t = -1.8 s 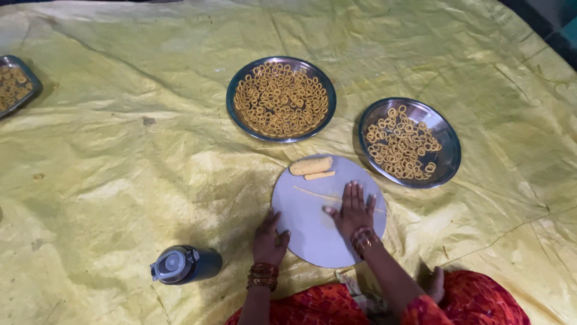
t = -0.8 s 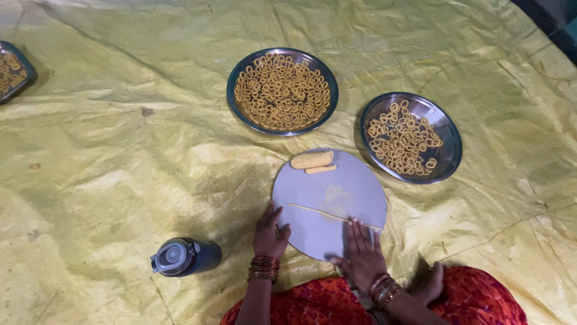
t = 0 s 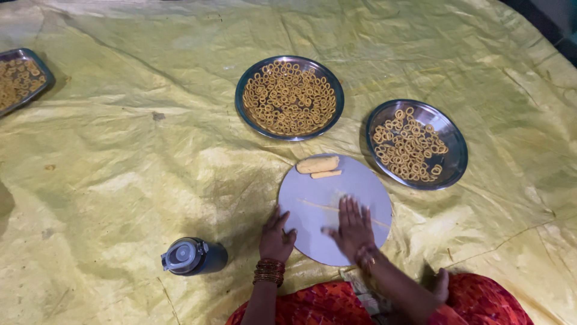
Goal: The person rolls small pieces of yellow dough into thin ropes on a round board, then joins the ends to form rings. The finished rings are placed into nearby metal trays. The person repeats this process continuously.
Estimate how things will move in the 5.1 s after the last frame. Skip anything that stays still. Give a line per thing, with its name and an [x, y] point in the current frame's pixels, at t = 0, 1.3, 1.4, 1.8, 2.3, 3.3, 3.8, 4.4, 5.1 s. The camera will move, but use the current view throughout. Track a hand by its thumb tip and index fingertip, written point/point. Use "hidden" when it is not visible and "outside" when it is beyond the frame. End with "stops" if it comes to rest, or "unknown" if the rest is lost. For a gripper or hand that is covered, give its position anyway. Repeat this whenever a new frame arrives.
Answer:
thin yellow dough rope: [343, 211] [344, 206] [343, 201] [337, 222] [337, 227] [344, 210] [344, 209] [339, 218] [328, 216]
left hand: [294, 231]/[287, 212] [303, 238]/[281, 210] [305, 242]/[281, 211] [306, 241]/[283, 211] [303, 243]/[281, 210] [300, 244]/[280, 214] [290, 200]/[293, 194] [287, 215]/[288, 216] [276, 238]/[275, 233]
right hand: [324, 227]/[344, 199] [331, 218]/[353, 193] [330, 214]/[353, 190] [336, 254]/[352, 223] [344, 265]/[360, 231] [369, 227]/[388, 200] [382, 240]/[399, 211] [376, 242]/[386, 213] [341, 228]/[360, 198]

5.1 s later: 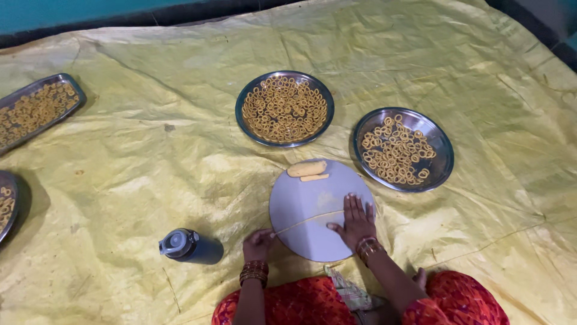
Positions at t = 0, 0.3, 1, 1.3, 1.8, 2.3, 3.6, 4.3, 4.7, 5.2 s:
thin yellow dough rope: [319, 215] [318, 222] [316, 230] [333, 227] [344, 239] [348, 241] [336, 245] [342, 244] stops
left hand: [272, 236]/[271, 231] [274, 237]/[274, 231] [275, 255]/[274, 238] [298, 248]/[297, 235] [308, 243]/[305, 232] [317, 243]/[313, 229] [314, 246]/[308, 234] [312, 249]/[309, 230] [311, 246]/[307, 232] [315, 253]/[311, 235]
right hand: [329, 225]/[348, 197] [332, 246]/[348, 217] [344, 251]/[349, 220] [321, 266]/[317, 234] [328, 253]/[322, 248] [325, 255]/[324, 249] [336, 245]/[334, 224] [326, 246]/[315, 247] [327, 248]/[321, 242] [327, 249]/[319, 244]

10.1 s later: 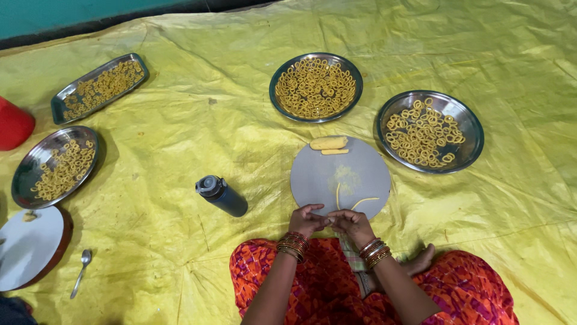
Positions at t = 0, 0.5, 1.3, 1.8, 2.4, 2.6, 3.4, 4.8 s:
small yellow dough ring: [326, 219] [327, 220] [326, 220] [326, 220] [358, 190] [412, 163] hidden hidden
left hand: [329, 220]/[324, 206] [322, 219]/[321, 206] [324, 220]/[320, 205] [323, 221]/[318, 205] [317, 219]/[316, 210] [312, 224]/[313, 215] [308, 214]/[313, 213] [322, 230]/[320, 222]
right hand: [336, 219]/[329, 215] [335, 220]/[329, 217] [337, 216]/[329, 216] [332, 223]/[327, 220] [370, 188]/[369, 183] [405, 161]/[404, 159] [327, 217]/[324, 213] [325, 223]/[322, 220]

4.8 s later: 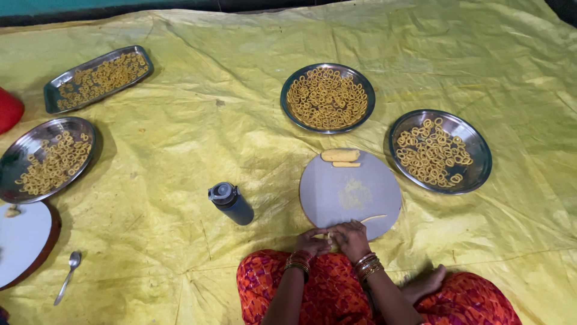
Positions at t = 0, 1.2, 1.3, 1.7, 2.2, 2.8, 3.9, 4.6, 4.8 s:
left hand: [328, 241]/[325, 232] [319, 229]/[319, 224] [319, 229]/[319, 225] [321, 230]/[321, 226] [325, 236]/[324, 230] [320, 229]/[322, 223] [324, 233]/[324, 222] [321, 229]/[323, 222] [323, 234]/[322, 221]
right hand: [334, 234]/[330, 231] [335, 237]/[332, 232] [333, 238]/[330, 233] [331, 239]/[330, 233] [331, 238]/[330, 232] [353, 206]/[351, 191] [336, 232]/[332, 231] stops

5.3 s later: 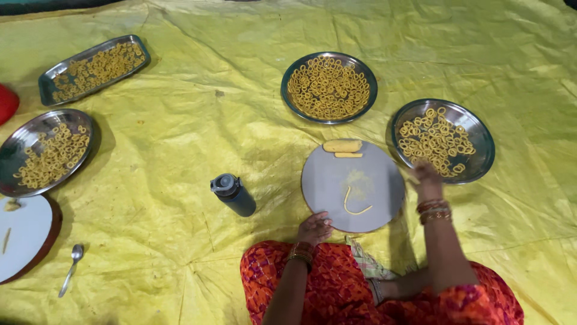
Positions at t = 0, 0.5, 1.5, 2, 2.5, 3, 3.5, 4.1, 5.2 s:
thin yellow dough rope: [348, 211] [344, 210] [349, 216] [346, 219] [335, 227] [335, 230] [337, 229] [347, 197] [349, 198]
small yellow dough ring: hidden hidden hidden hidden hidden hidden hidden [329, 227] [392, 178]
left hand: [327, 223]/[328, 210] [328, 226]/[327, 213] [340, 234]/[338, 229] [330, 224]/[330, 214] [330, 223]/[328, 216] [331, 228]/[330, 217] [335, 229]/[334, 219] [332, 227]/[330, 219] [328, 228]/[328, 215]
right hand: [412, 171]/[407, 165] [346, 214]/[347, 208] [350, 221]/[348, 216] [353, 226]/[352, 219] [336, 234]/[336, 230] [341, 233]/[339, 228] [341, 231]/[338, 227] [358, 208]/[354, 191] [393, 182]/[391, 178]

